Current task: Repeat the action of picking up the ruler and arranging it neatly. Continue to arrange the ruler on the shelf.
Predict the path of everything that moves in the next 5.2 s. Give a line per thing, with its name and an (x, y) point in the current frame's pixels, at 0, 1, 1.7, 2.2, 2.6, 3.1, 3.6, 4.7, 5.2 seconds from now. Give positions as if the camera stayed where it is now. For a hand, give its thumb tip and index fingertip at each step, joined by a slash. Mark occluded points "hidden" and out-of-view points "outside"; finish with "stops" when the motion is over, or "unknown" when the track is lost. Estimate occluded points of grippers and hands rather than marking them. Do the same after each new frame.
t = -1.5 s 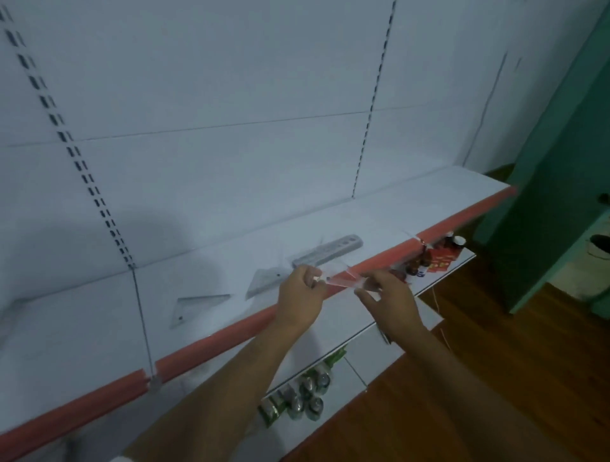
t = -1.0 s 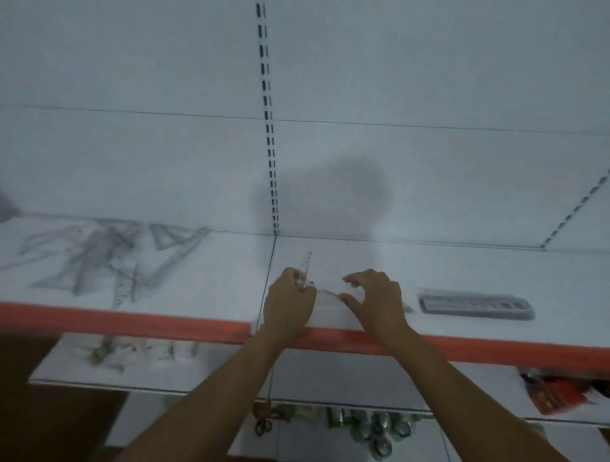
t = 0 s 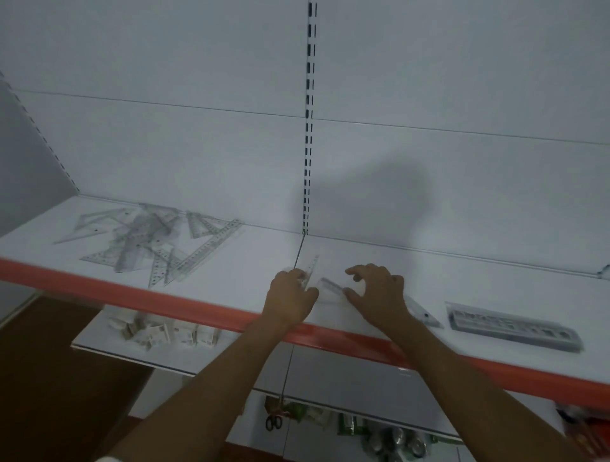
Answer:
clear plastic set square: (311, 272) (335, 276) (330, 289) stops
left hand: (313, 288)/(306, 277) (316, 285)/(313, 271) (314, 290)/(308, 278) (308, 295)/(303, 274) (83, 329)/(77, 324) outside outside (125, 233)/(129, 230) (128, 239)/(129, 230)
right hand: (344, 284)/(347, 267) (349, 285)/(349, 271) (354, 296)/(360, 302) (348, 300)/(353, 297) (124, 273)/(130, 259) outside outside (143, 240)/(152, 232) (137, 222)/(144, 224)

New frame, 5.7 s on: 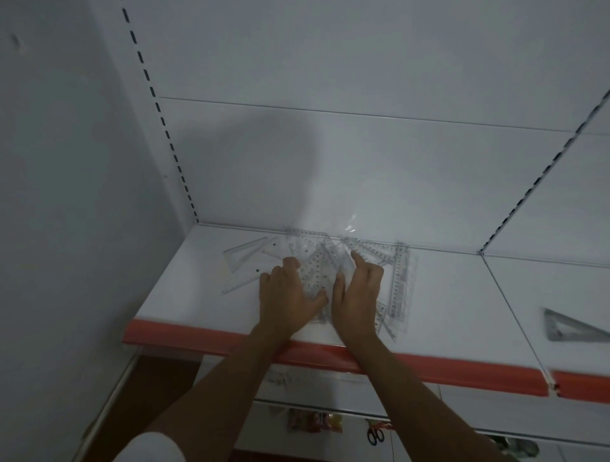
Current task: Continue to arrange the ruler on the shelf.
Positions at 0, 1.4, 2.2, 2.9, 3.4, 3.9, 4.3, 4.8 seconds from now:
clear isosceles set square with protractor: (310, 276) outside outside outside (587, 322) (583, 327) (581, 328) outside
clear plastic set square: (343, 259) outside outside outside (592, 326) (591, 330) (591, 331) (576, 328)
left hand: (326, 289)/(297, 264) outside outside outside (591, 338)/(571, 312) (585, 346)/(567, 324) (583, 347)/(564, 326) outside
right hand: (342, 272)/(351, 254) outside outside outside outside (609, 330)/(599, 322) (608, 330)/(596, 318) outside

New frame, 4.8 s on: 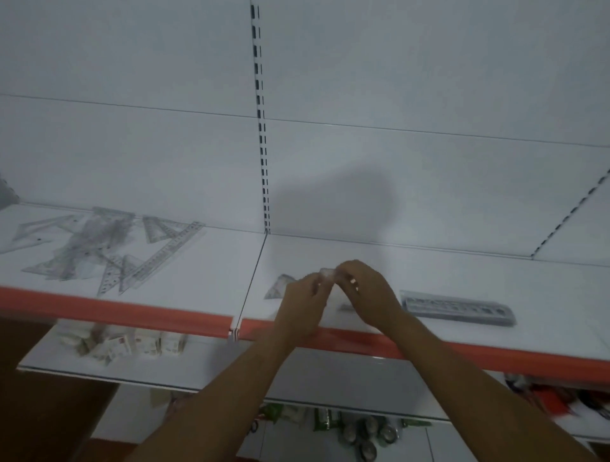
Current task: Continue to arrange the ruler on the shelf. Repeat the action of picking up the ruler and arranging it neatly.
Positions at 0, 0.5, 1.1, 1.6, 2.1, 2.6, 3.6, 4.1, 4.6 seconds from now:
clear isosceles set square with protractor: (328, 275) (365, 290) (362, 298) hidden hidden hidden hidden (369, 302) (369, 302)
left hand: (329, 275)/(332, 285) (349, 295)/(344, 288) (345, 301)/(343, 288) (314, 288)/(305, 276) outside outside (60, 258)/(52, 244) (62, 250)/(60, 245) (47, 252)/(49, 245)
right hand: (335, 274)/(334, 274) (375, 296)/(382, 282) (377, 308)/(380, 295) (326, 274)/(327, 264) outside outside (63, 234)/(83, 223) (138, 256)/(156, 261) (144, 267)/(164, 253)

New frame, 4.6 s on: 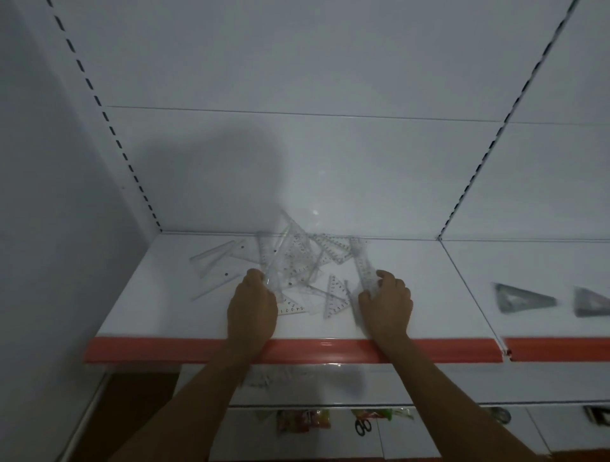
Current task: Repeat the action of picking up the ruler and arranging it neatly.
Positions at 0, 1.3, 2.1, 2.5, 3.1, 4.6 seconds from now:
clear stencil ruler: (278, 255) (302, 224) outside outside outside outside
clear stencil ruler: (363, 267) (349, 248) outside outside outside outside
left hand: (265, 288)/(262, 280) (291, 253)/(282, 250) outside outside outside outside
right hand: (366, 292)/(378, 274) (363, 272)/(369, 263) outside outside outside outside

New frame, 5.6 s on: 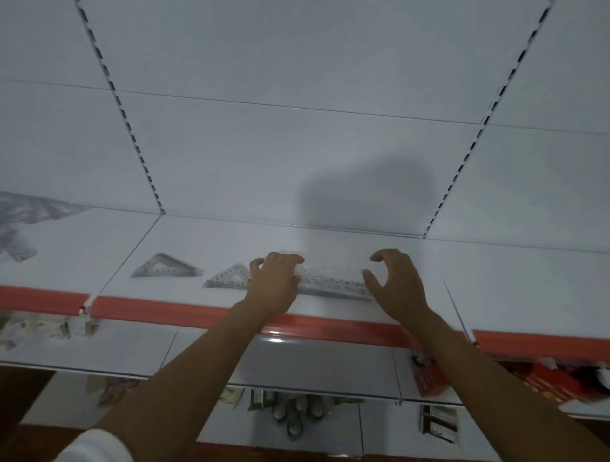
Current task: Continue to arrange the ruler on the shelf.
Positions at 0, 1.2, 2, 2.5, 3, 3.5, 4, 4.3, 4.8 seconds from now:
left hand: (298, 270)/(302, 255) (285, 281)/(297, 270) outside outside outside outside outside outside outside
right hand: (366, 270)/(373, 258) (361, 297)/(351, 279) outside outside outside outside outside outside outside

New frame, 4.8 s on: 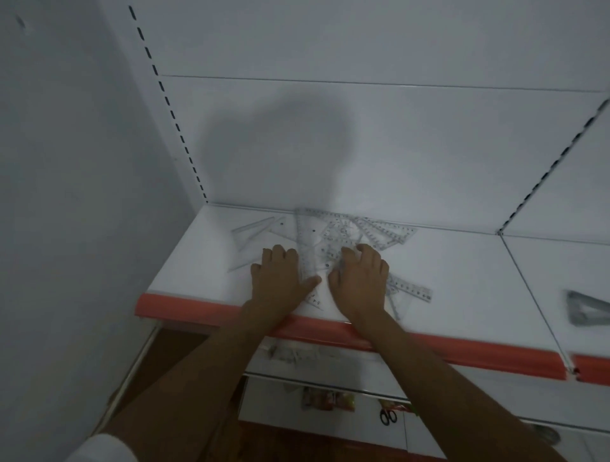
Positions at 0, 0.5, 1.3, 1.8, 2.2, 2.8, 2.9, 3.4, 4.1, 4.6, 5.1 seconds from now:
clear straight ruler: (306, 246) (297, 232) (296, 232) (307, 224) (343, 189) (592, 280) outside outside outside outside outside
clear plastic set square: hidden hidden (330, 252) (338, 248) (358, 224) outside outside outside outside outside outside
left hand: (319, 274)/(292, 256) (289, 258)/(280, 247) (285, 244)/(279, 238) (282, 254)/(281, 255) (323, 211)/(318, 221) (553, 285)/(532, 276) outside/(598, 298) outside outside outside outside
right hand: (337, 272)/(345, 257) (337, 260)/(336, 261) (338, 261)/(334, 266) (341, 264)/(334, 261) (365, 241)/(366, 236) outside outside outside outside outside outside

